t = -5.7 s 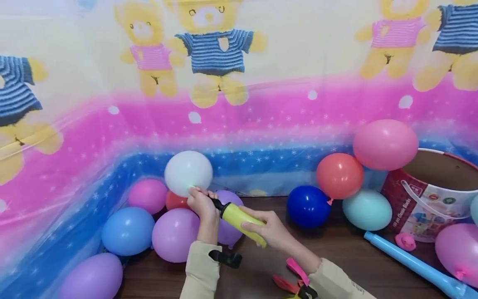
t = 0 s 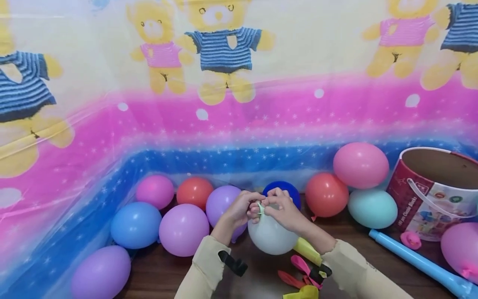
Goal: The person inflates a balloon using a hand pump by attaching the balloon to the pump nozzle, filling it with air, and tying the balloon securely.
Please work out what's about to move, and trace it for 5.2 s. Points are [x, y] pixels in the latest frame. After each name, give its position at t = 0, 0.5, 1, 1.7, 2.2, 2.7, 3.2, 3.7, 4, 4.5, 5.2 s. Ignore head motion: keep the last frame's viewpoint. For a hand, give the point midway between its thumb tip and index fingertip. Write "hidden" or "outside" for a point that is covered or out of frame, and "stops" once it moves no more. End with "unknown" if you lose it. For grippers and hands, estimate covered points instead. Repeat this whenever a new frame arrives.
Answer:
white balloon: [273, 230] [287, 222] [288, 219] [296, 207] [302, 191] [298, 201] [288, 216] [290, 215] [292, 215] [291, 215] [293, 209]
left hand: [258, 199] [265, 193] [265, 192] [263, 192] [265, 189] [267, 191] [268, 194] [266, 193] [266, 194] [266, 194] [268, 190]
right hand: [258, 207] [265, 201] [265, 198] [268, 197] [269, 195] [271, 197] [267, 203] [268, 201] [268, 202] [270, 210] [270, 197]

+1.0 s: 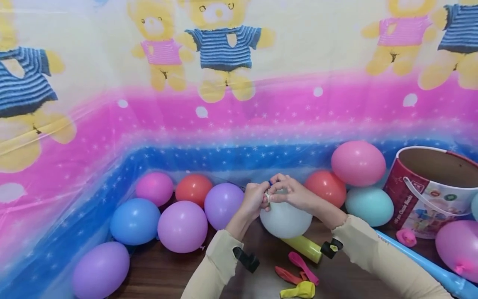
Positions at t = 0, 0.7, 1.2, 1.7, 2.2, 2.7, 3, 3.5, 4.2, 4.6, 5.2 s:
white balloon: [286, 216] [294, 204] [299, 189] [296, 198] [286, 213] [288, 212] [290, 212] [288, 212] [291, 206] [264, 165] [284, 147]
left hand: [263, 189] [262, 189] [264, 186] [265, 188] [267, 191] [264, 190] [265, 191] [264, 191] [266, 188] [274, 177] [279, 190]
right hand: [263, 195] [266, 195] [267, 192] [269, 194] [265, 200] [267, 199] [266, 199] [268, 207] [269, 195] [275, 173] [294, 158]

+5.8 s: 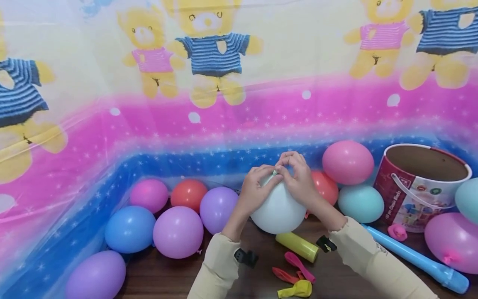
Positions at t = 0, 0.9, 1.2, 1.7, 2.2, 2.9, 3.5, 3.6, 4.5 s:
white balloon: [278, 207] [276, 214] [276, 217] [283, 216] [282, 221] [266, 212] [224, 195] [216, 191] [149, 194]
left hand: [276, 171] [273, 176] [275, 178] [280, 180] [279, 184] [261, 177] [215, 165] [205, 161] [186, 177]
right hand: [270, 166] [266, 171] [267, 177] [276, 159] unknown

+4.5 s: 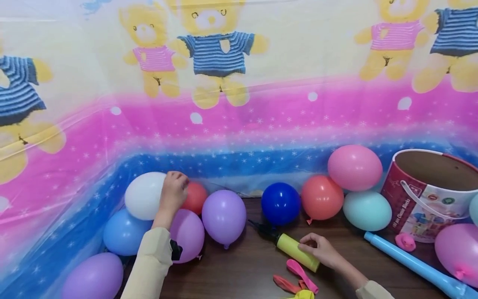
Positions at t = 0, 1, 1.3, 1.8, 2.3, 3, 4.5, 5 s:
yellow and black hand pump: [294, 248] [290, 248] [296, 246] [303, 244] [305, 244] [309, 237] [289, 239] [289, 237]
coral red balloon: [285, 284] [285, 284] [285, 284] [288, 285] [283, 266] [252, 214] [222, 185] [227, 195]
purple balloon: [224, 217] [225, 218] [240, 221] [229, 222] stops
left hand: [186, 179] [238, 211] [262, 232] [274, 272] [269, 256] [246, 204] [220, 178] [228, 182]
right hand: [292, 240] [290, 243] [294, 239] [300, 236] [301, 234] [305, 227] [287, 229] [286, 226]

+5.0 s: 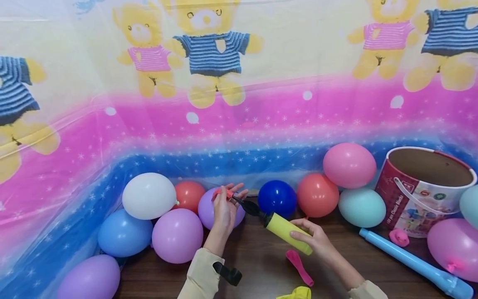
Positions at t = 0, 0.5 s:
left hand: [224, 182] [233, 186]

